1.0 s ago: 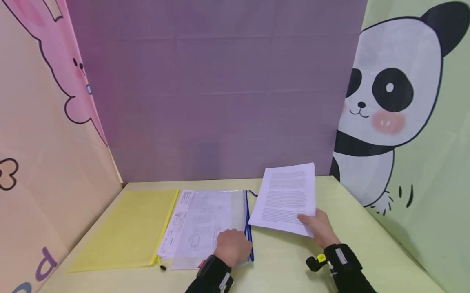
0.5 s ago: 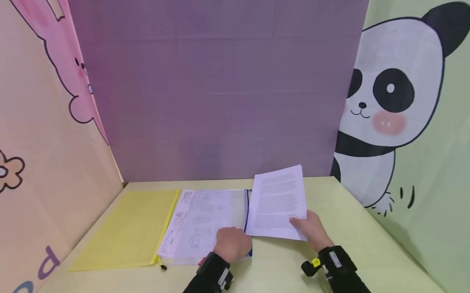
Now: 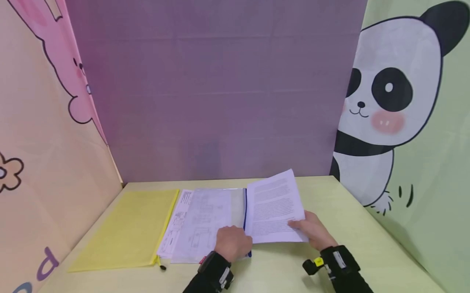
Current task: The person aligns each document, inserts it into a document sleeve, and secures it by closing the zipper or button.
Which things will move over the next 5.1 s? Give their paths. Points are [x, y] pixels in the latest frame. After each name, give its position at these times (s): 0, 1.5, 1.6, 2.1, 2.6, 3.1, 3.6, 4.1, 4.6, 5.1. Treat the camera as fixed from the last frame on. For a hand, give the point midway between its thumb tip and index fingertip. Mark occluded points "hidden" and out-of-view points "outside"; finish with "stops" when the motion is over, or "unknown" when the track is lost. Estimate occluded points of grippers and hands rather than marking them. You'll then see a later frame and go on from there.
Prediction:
white printed text document: [273, 208] [269, 215] [269, 215] [266, 215] [267, 218] [265, 217] [259, 217] [254, 217] stops
right hand: [289, 219] [287, 224] [286, 225] [284, 225] [291, 226] [291, 227] [284, 228] [280, 228] [282, 230] [284, 231]

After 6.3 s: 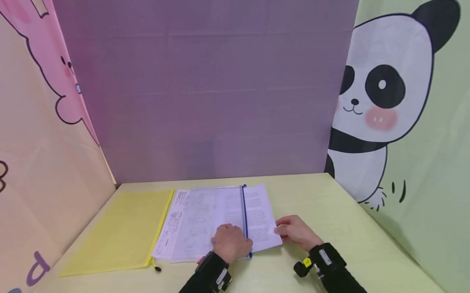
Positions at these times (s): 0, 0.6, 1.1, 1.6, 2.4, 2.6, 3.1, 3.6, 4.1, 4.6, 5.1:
white printed text document: [243, 217] [238, 217] [238, 218] [237, 217] [233, 219] [233, 219] [230, 220] [229, 219] [226, 220] [223, 220] [219, 221]
right hand: [275, 229] [269, 230] [271, 231] [270, 231] [266, 233] [264, 234] [264, 235] [263, 235] [259, 235] [255, 234] [253, 235]

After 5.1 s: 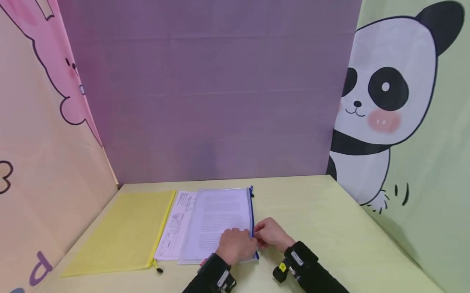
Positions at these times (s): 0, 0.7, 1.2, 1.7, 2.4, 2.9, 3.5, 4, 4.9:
white printed text document: [221, 222] [219, 222] [223, 221] [235, 222] [243, 219] stops
clear document sleeve with blue zipper: [221, 224] [221, 224] [224, 222] [235, 222] [243, 220] stops
left hand: [252, 240] [252, 239] [251, 247] [252, 254] [245, 252] [245, 251] [243, 250] [244, 250] [249, 247]
right hand: [255, 237] [254, 238] [263, 231] [282, 221] [293, 212] [300, 215] [304, 215] [303, 217] [301, 218]

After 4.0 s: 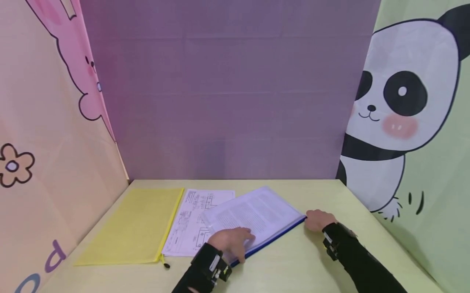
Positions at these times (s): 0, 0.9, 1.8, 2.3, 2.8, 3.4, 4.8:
right hand: [311, 221] [309, 222] [304, 226] [303, 227] [301, 228] [299, 229] [292, 234]

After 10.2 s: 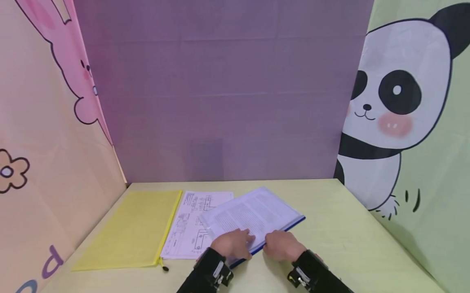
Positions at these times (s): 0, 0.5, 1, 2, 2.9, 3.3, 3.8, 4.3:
left hand: [255, 249] [255, 249] [255, 249] [255, 249] [246, 239] [239, 233] [241, 236] [245, 235]
right hand: [271, 248] [267, 250] [265, 252] [261, 256] [267, 251] [267, 251] [271, 242] [277, 234]

